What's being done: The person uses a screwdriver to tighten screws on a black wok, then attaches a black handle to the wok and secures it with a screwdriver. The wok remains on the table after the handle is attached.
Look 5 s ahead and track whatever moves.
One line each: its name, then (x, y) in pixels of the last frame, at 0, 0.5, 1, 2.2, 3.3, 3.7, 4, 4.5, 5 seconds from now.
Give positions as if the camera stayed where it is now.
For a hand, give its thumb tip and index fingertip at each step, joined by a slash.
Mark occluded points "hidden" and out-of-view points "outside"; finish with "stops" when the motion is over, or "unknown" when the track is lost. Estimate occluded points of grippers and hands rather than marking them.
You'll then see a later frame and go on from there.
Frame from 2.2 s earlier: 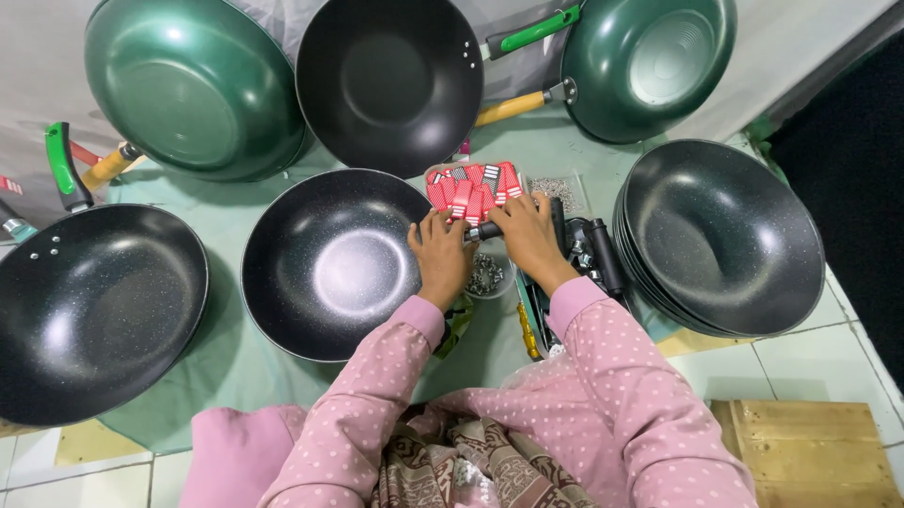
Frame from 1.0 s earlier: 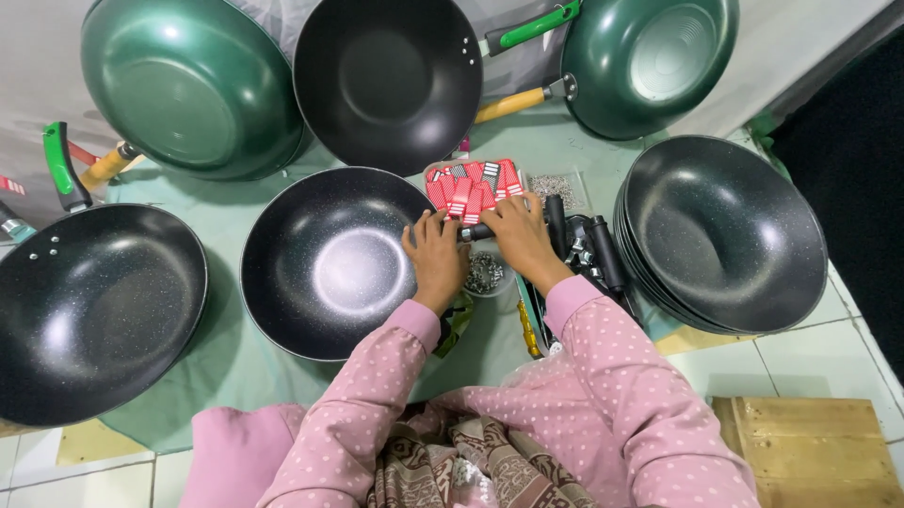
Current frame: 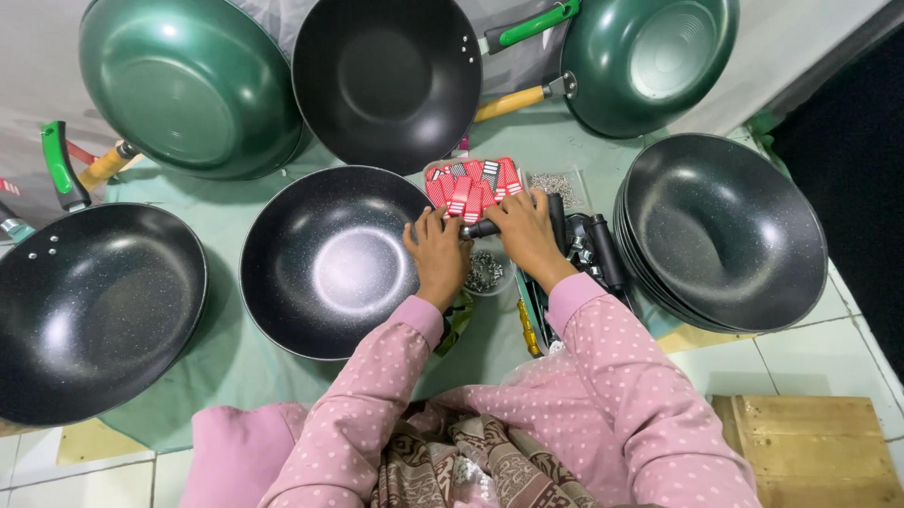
long eye bolt with dark green end cap: hidden hidden hidden hidden hidden (534, 271) (548, 281) (544, 282) (511, 277)
left hand: (469, 246)/(460, 224) (470, 245)/(459, 227) (466, 248)/(457, 228) (464, 249)/(456, 230) (468, 251)/(459, 228) (525, 289)/(522, 271) (545, 318)/(541, 297) (547, 321)/(538, 299) (523, 292)/(515, 280)
right hand: (502, 236)/(492, 218) (509, 228)/(497, 215) (497, 227)/(487, 218) (496, 229)/(485, 218) (493, 239)/(488, 215) (564, 224)/(563, 219) (543, 276)/(550, 250) (538, 284)/(532, 259) (506, 287)/(502, 266)

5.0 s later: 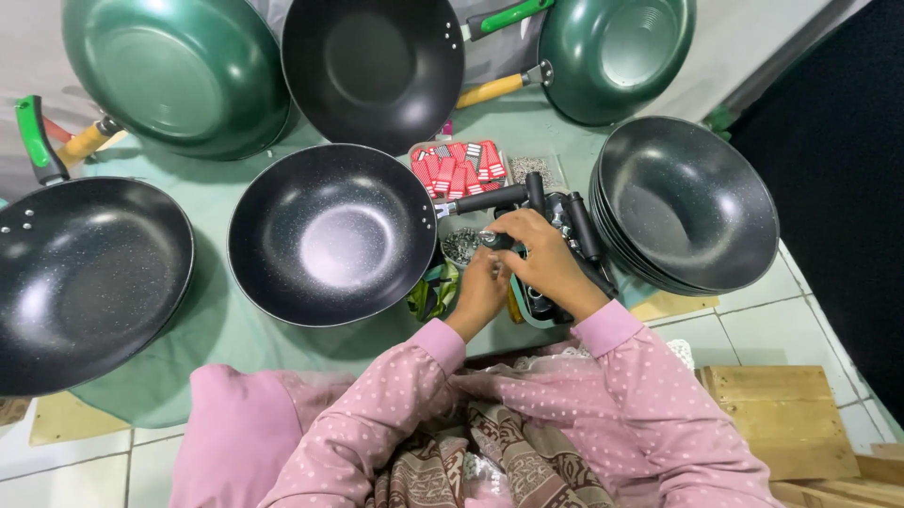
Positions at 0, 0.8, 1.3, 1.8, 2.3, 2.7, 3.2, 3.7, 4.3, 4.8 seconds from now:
long eye bolt with dark green end cap: (497, 241) (492, 226) (376, 217) (362, 225) (372, 212) (363, 204) (341, 195) (352, 209) (361, 215) (364, 204)
left hand: (507, 262)/(499, 252) (456, 251)/(461, 249) (344, 224)/(353, 218) (309, 195)/(314, 202) (389, 239)/(368, 209) (366, 221)/(344, 190) (318, 197)/(299, 184) (326, 202)/(339, 213) (342, 208)/(353, 218) (365, 212)/(321, 181)
right hand: (493, 250)/(489, 228) (549, 186)/(544, 193) (456, 202)/(455, 183) (409, 231)/(401, 227) (404, 221)/(396, 221) (417, 220)/(408, 218) (426, 205)/(416, 202) (425, 195)/(413, 188) (412, 196)/(400, 187) (425, 221)/(415, 216)

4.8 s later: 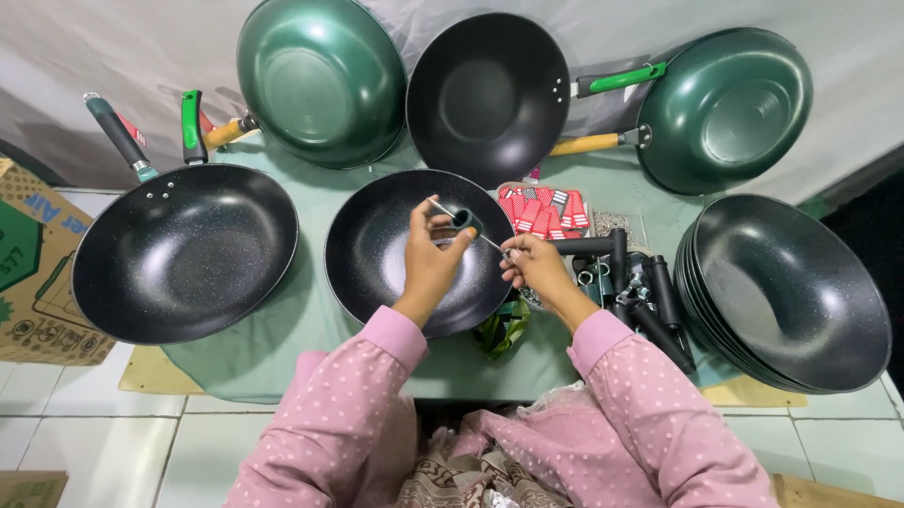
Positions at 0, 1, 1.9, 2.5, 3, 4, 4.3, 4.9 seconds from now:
long eye bolt with dark green end cap: (468, 226) (491, 244) (690, 254) (682, 255) (662, 245) (622, 242) stops
left hand: (472, 232)/(436, 199) (457, 224)/(468, 226) (475, 241)/(480, 235) (482, 249)/(486, 242) (483, 256)/(486, 249) (504, 274)/(501, 262) (527, 278)/(526, 250) (529, 278)/(536, 238)
right hand: (513, 252)/(504, 247) (509, 257)/(507, 235) (692, 271)/(701, 248) (684, 273)/(689, 249) (674, 260)/(667, 238) (614, 254)/(610, 235) stops

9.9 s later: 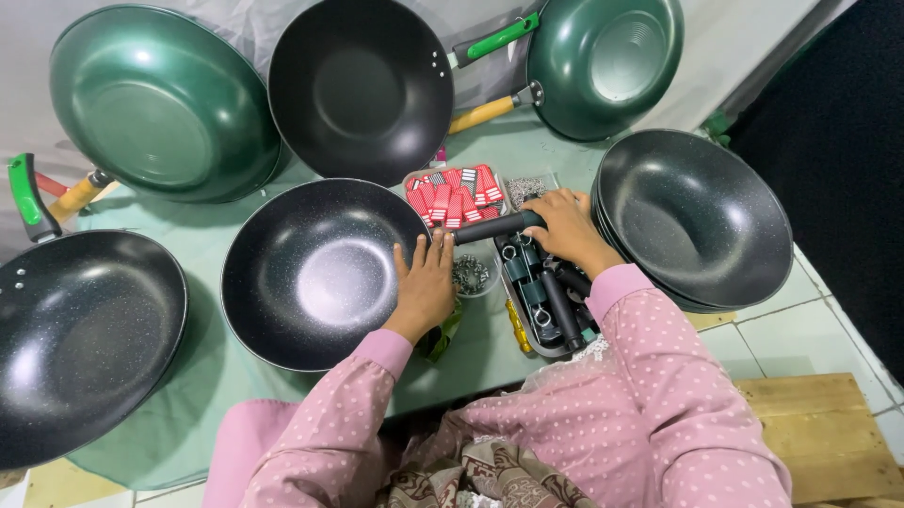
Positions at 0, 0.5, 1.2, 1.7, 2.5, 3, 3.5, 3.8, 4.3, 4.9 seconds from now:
right hand: (525, 231)/(525, 209) (527, 233)/(527, 210) (526, 233)/(526, 209) (529, 232)/(527, 206) (528, 232)/(526, 206) (523, 234)/(523, 200) (527, 228)/(527, 206) (526, 225)/(525, 205) (527, 227)/(526, 207) (551, 212)/(554, 186)

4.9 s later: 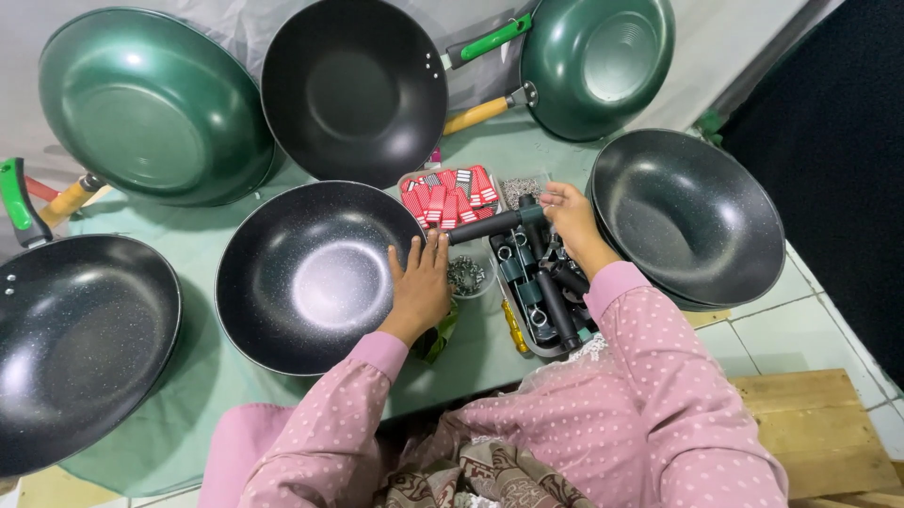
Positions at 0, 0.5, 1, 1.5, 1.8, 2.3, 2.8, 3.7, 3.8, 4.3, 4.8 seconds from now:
right hand: (546, 213)/(550, 186) (553, 211)/(553, 195) (553, 207)/(547, 204) (550, 198)/(547, 196) (549, 197)/(545, 197) (547, 200)/(542, 198) (543, 207)/(545, 203) (546, 200)/(544, 205) (541, 204)/(545, 197) (544, 200)/(542, 206) (542, 203)/(545, 199)

